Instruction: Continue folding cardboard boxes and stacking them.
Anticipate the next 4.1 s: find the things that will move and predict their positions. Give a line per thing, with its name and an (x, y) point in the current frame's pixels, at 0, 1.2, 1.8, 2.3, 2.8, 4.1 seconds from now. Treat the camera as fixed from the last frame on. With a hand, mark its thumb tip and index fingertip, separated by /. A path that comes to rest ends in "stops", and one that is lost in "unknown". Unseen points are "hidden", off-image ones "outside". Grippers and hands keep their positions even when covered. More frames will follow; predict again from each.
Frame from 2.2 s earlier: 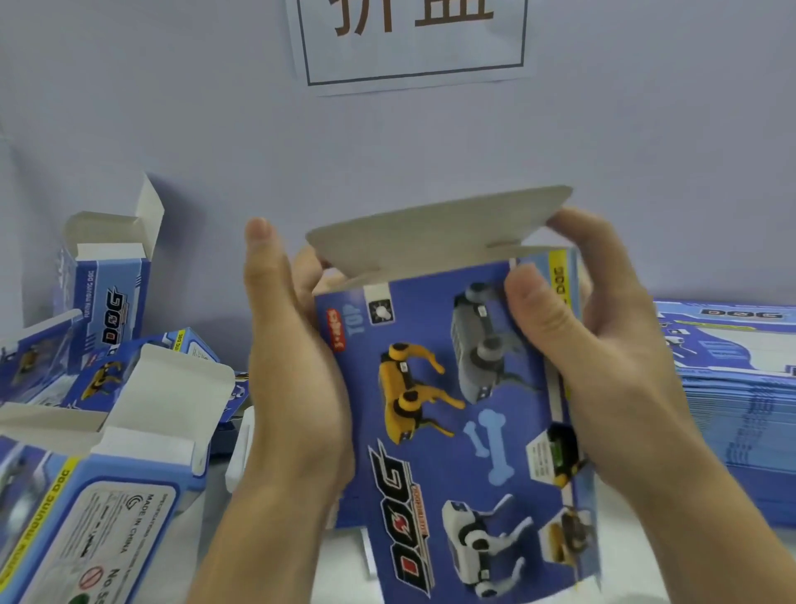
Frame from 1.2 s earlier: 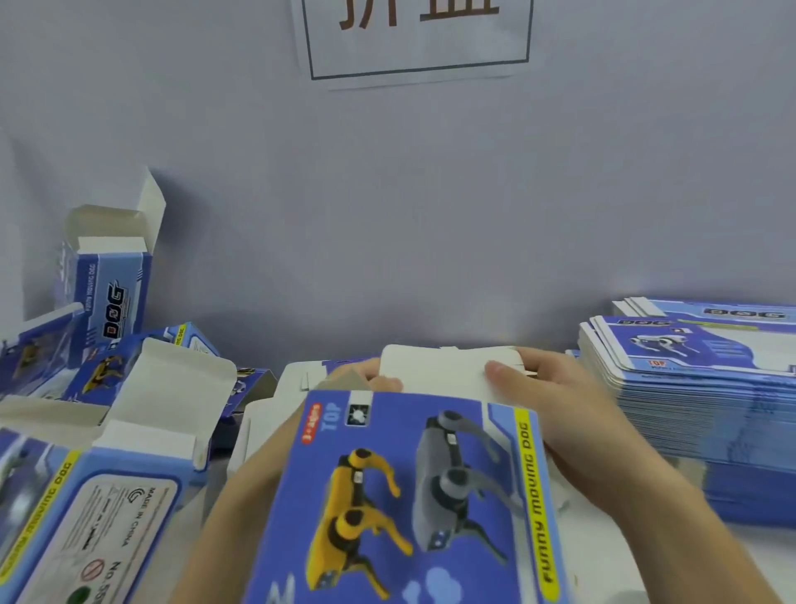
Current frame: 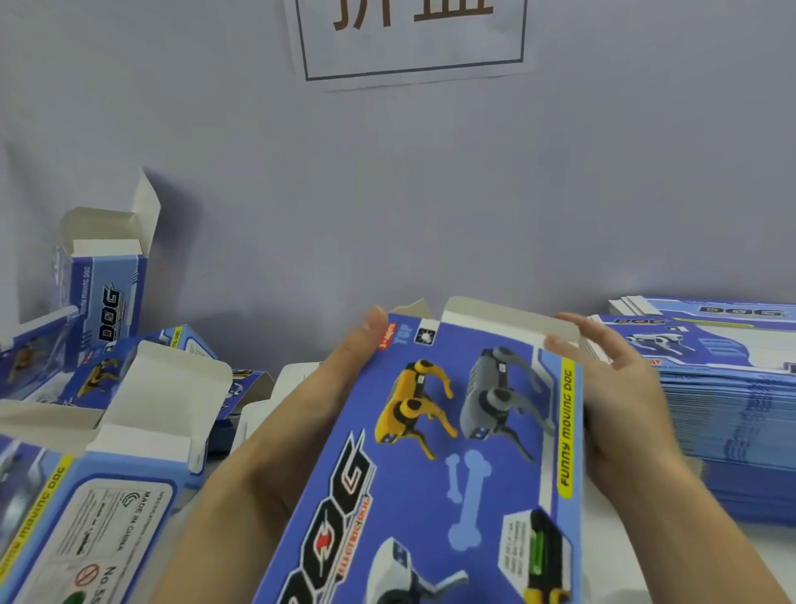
blue robot dog cardboard box: (442, 486) (449, 425) (451, 448) (453, 437) (449, 431) (442, 429)
right hand: (544, 337)/(548, 314) (517, 257)/(484, 290) (523, 297)/(498, 293) (509, 295)/(487, 259) (504, 304)/(489, 296) (492, 323)/(486, 292)

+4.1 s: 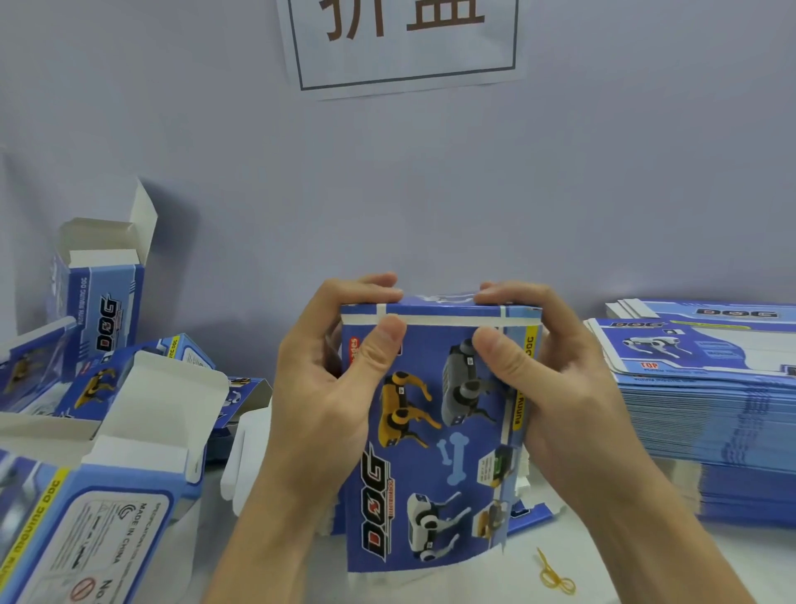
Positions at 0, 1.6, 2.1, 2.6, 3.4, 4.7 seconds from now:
blue robot dog cardboard box: (435, 438) (447, 439) (416, 391) (333, 314) (437, 408) (459, 457)
left hand: (389, 313)/(396, 302) (393, 323)/(414, 316) (375, 291)/(347, 268) (220, 316)/(240, 346) (392, 314)/(367, 286) (381, 317)/(422, 338)
right hand: (483, 332)/(478, 300) (490, 336)/(496, 328) (518, 286)/(529, 243) (425, 319)/(429, 381) (451, 407)/(468, 306) (508, 326)/(485, 342)

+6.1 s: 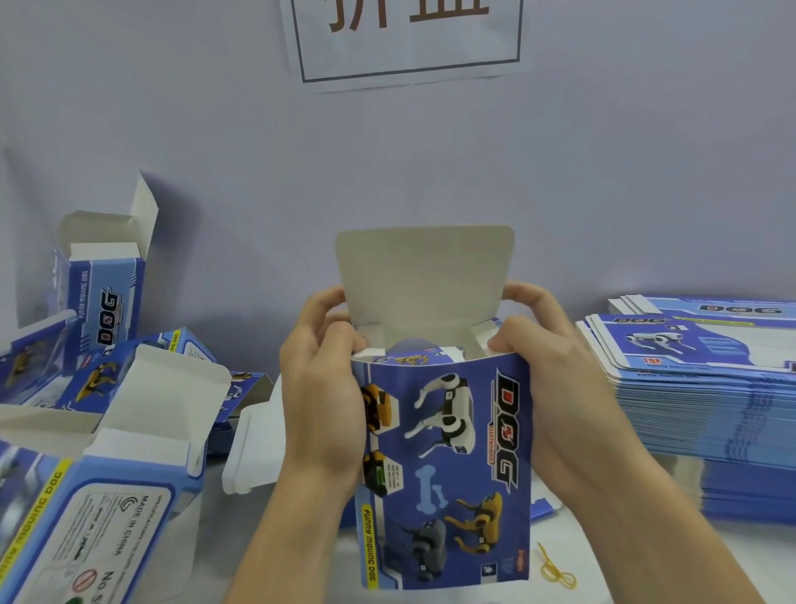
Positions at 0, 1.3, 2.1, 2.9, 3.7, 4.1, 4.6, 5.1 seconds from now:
blue robot dog cardboard box: (445, 463) (502, 534) (549, 535) hidden hidden hidden hidden hidden
blue robot dog cardboard box: (401, 404) (401, 404) (401, 404) (401, 404) (502, 269) (477, 337) (456, 344) (437, 322)
left hand: (352, 324)/(378, 298) (391, 379)/(400, 366) (421, 367)/(428, 350) (431, 392)/(393, 324) (475, 352)/(486, 321) (450, 447)/(482, 315) (450, 435)/(462, 312) (407, 371)/(354, 345)
right hand: (478, 340)/(477, 304) (516, 344)/(497, 336) (500, 377)/(491, 350) (571, 340)/(541, 321) (466, 338)/(436, 316) (532, 345)/(484, 341) (471, 430)/(448, 367) (447, 389)/(458, 299)

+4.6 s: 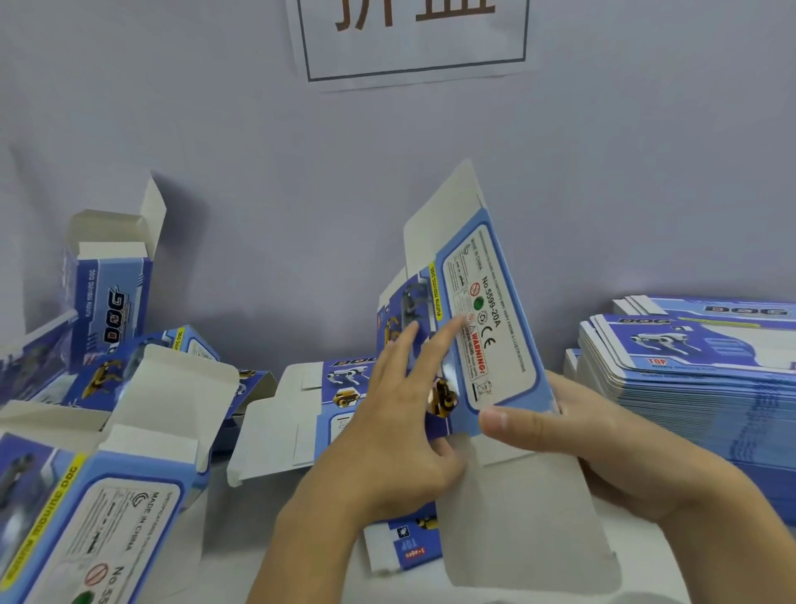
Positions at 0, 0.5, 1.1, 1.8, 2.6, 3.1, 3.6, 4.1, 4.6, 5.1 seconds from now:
blue robot dog cardboard box: (463, 342) (443, 321) (446, 301) (456, 283) (419, 329) (474, 351) (493, 371) (458, 402) (466, 406) (465, 419)
left hand: (454, 434)/(468, 312) (411, 370)/(358, 343) (431, 343)/(399, 323) (398, 347)/(384, 266) (348, 283)/(389, 284) (414, 305)/(437, 289) (439, 303)/(448, 295) (398, 277)/(396, 277) (382, 277)/(373, 243) (407, 262)/(401, 227)
right hand: (477, 428)/(454, 366) (453, 388)/(463, 298) (501, 315)/(483, 336) (560, 297)/(516, 294) (465, 356)/(451, 401) (520, 295)/(530, 260) (546, 276)/(514, 281) (507, 318)/(493, 300) (517, 305)/(526, 237) (504, 311)/(508, 243)

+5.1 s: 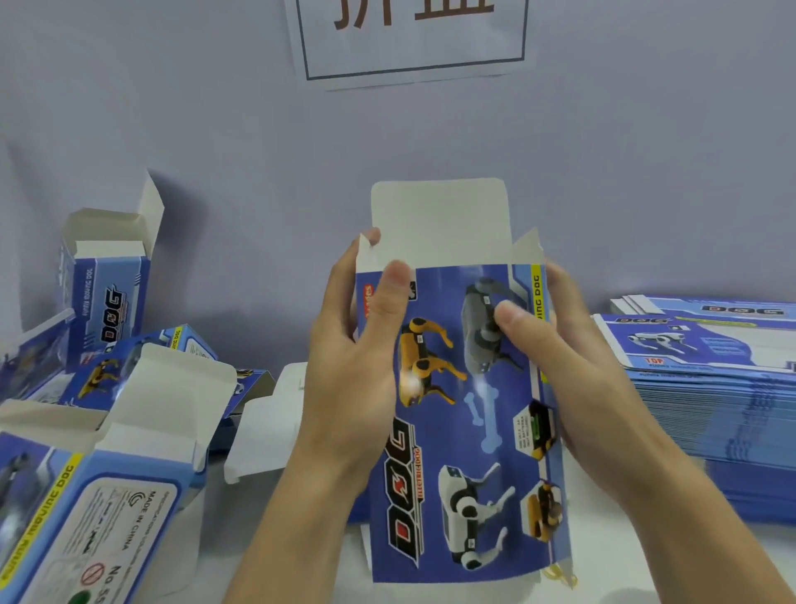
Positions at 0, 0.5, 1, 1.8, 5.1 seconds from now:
blue robot dog cardboard box: (463, 417) (463, 421) (464, 437) (474, 452) (440, 477)
left hand: (405, 260)/(400, 225) (411, 269)/(421, 249) (389, 258)/(407, 321) (391, 295)/(425, 237) (390, 298)/(439, 327)
right hand: (502, 310)/(506, 242) (507, 306)/(499, 251) (532, 279)/(501, 318) (538, 303)/(492, 289) (559, 311)/(569, 288)

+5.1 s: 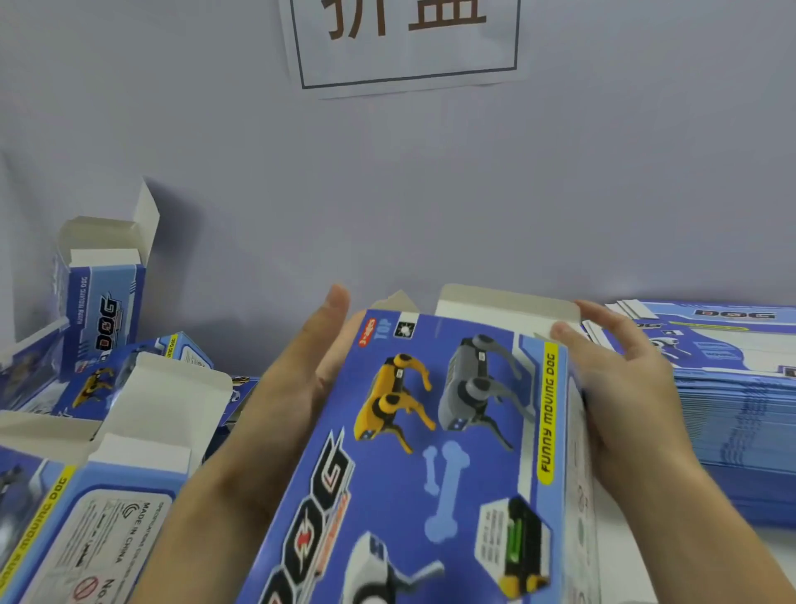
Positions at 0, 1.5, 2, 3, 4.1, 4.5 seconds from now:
blue robot dog cardboard box: (435, 486) (467, 450) (463, 442) (468, 440) (456, 434) (450, 430)
left hand: (385, 307)/(433, 336) (390, 310)/(404, 305) (373, 283)/(413, 299) (392, 304)/(419, 299) (416, 311)/(419, 321) (437, 329)/(426, 310)
right hand: (553, 318)/(562, 295) (552, 306)/(536, 284) (581, 278)/(487, 282) (527, 287)/(503, 290) (527, 304)/(503, 295) (516, 309)/(502, 312)

